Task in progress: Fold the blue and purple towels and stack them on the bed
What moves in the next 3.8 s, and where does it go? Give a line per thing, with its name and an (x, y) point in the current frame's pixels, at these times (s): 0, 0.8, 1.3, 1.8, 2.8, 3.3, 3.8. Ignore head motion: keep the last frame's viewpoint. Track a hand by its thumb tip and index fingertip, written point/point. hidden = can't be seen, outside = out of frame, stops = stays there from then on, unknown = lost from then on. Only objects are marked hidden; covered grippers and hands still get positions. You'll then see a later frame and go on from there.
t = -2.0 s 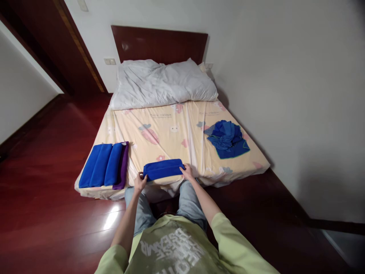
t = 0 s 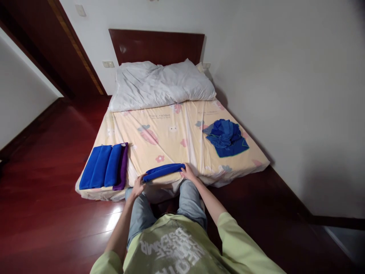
royal blue towel: (164, 170) (162, 166) (162, 166) (163, 168) (106, 170) (105, 165) (105, 165)
left hand: (145, 183)/(147, 175) (146, 168)/(144, 168) (150, 173)/(152, 169) (147, 176)/(151, 171) (104, 190)/(105, 181) (131, 213)/(135, 205) (146, 201)/(149, 198)
right hand: (182, 168)/(180, 164) (179, 162)/(179, 161) (178, 168)/(173, 164) (180, 169)/(174, 165) (109, 149)/(108, 151) (165, 183)/(163, 175) (194, 195)/(193, 189)

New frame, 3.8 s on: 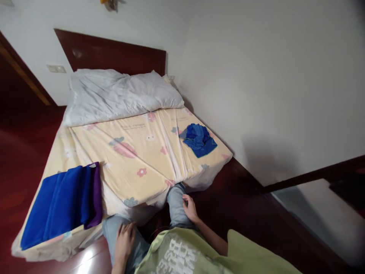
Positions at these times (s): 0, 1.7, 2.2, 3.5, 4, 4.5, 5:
blue towel with pale edging: hidden (182, 150) (168, 181) (175, 226) (164, 205) (137, 224) (149, 215)
right hand: (185, 202)/(182, 196) (175, 173)/(172, 174) (164, 223)/(157, 226) (206, 206)/(208, 204) (210, 185)/(209, 186) (202, 194)/(198, 194) (207, 176)/(203, 176)

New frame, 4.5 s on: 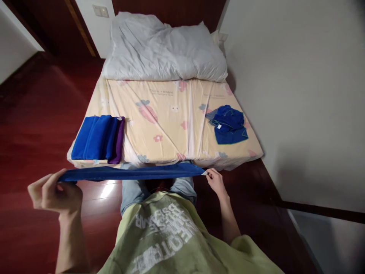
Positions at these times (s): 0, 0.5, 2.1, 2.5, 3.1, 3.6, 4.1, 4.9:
blue towel with pale edging: (143, 173) (153, 171) (178, 119) (171, 136) (171, 141) (170, 141) (171, 139) (168, 142)
left hand: (72, 181)/(67, 167) (75, 176)/(85, 168) (106, 101)/(113, 99) (127, 148)/(130, 147) (129, 160)/(132, 159) (131, 161)/(133, 161) (140, 148)/(138, 148) (136, 122)/(137, 123)
right hand: (208, 175)/(204, 174) (221, 161)/(217, 159) (246, 114)/(243, 112) (220, 142)/(218, 142) (215, 152)/(215, 152) (213, 154)/(212, 150) (195, 148)/(199, 143) (196, 147)/(199, 141)

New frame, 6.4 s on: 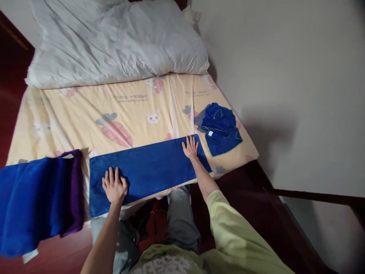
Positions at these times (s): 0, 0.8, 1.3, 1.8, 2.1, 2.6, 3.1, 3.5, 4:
left hand: (124, 177)/(118, 167) (121, 184)/(117, 174) (113, 193)/(109, 181) (128, 234)/(132, 218) (139, 244)/(142, 236) (140, 244)/(142, 236) unknown
right hand: (185, 142)/(188, 136) (197, 160)/(199, 151) (200, 167)/(201, 157) (185, 207)/(183, 198) (177, 223)/(176, 223) (165, 206)/(164, 204) (161, 194)/(161, 195) (163, 194)/(161, 193) (162, 195)/(160, 192)

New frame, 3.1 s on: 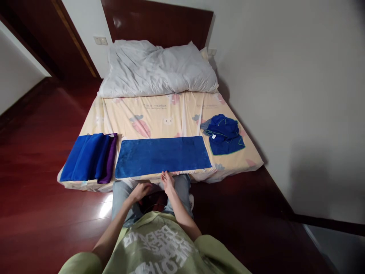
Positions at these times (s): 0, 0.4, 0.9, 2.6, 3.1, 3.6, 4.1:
blue towel with pale edging: (163, 155) (162, 156) (162, 156) (168, 130) (155, 127) (150, 164) (148, 187)

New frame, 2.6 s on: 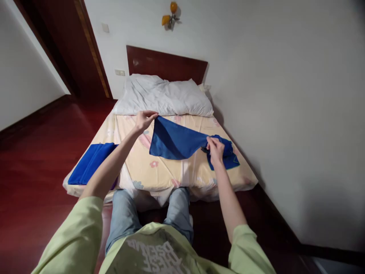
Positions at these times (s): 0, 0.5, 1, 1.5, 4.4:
blue towel with pale edging: (176, 141) (169, 136) (163, 163) (157, 187) (159, 163)
left hand: (159, 114)/(158, 115) (138, 108)/(136, 106) (125, 150)/(125, 146) (130, 157)/(129, 156) (141, 177)/(140, 177)

